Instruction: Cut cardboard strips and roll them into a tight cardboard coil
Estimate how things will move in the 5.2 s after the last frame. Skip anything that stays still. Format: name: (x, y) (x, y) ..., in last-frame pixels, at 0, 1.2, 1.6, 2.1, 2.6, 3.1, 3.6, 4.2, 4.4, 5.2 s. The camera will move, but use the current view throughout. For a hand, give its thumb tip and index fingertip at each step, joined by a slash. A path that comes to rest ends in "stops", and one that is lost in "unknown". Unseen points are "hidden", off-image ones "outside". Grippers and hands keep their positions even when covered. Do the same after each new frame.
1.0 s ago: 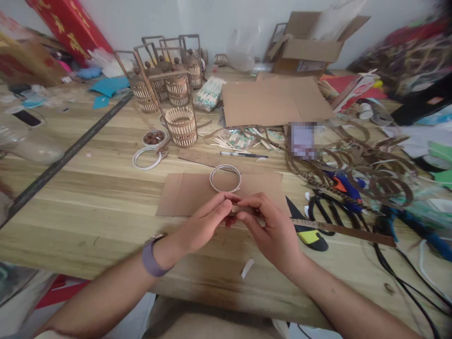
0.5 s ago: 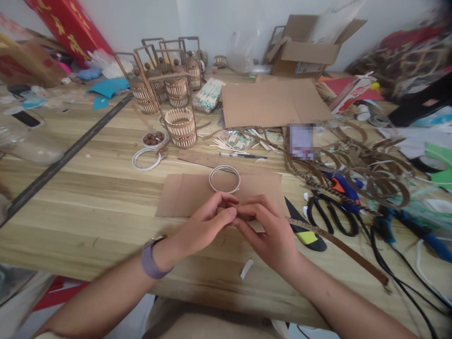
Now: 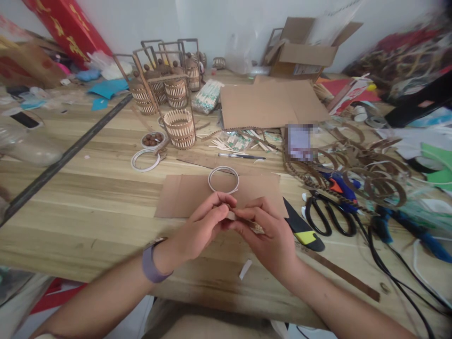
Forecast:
coiled corrugated cardboard strip: (232, 216) (233, 217) (232, 215) (234, 211) (231, 217) (232, 212) (232, 212) (224, 202) (228, 206) (216, 198)
left hand: (229, 204)/(235, 205) (229, 211)/(239, 197) (235, 225)/(237, 198) (234, 219)/(235, 189) (238, 234)/(241, 195) (245, 227)/(235, 190) (240, 225)/(238, 198) (233, 214)/(231, 192) (235, 219)/(234, 196) (221, 208)/(223, 192)
right hand: (230, 219)/(232, 217) (245, 221)/(238, 212) (246, 226)/(236, 217) (251, 218)/(237, 213) (250, 224)/(239, 215) (253, 224)/(237, 221) (250, 226)/(239, 224) (238, 212)/(242, 204) (237, 212)/(234, 208) (225, 188)/(218, 186)

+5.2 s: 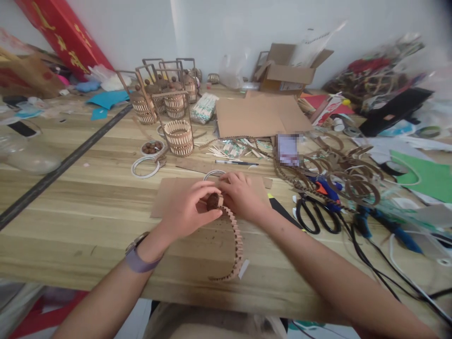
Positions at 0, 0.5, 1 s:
coiled corrugated cardboard strip: (214, 202) (223, 225) (221, 218)
white double-sided tape roll: (216, 180) (226, 192) (220, 188)
left hand: (219, 210)/(221, 195) (229, 239)/(235, 223) (225, 226)/(231, 211)
right hand: (222, 193)/(216, 191) (242, 198)/(241, 182) (253, 191)/(251, 181)

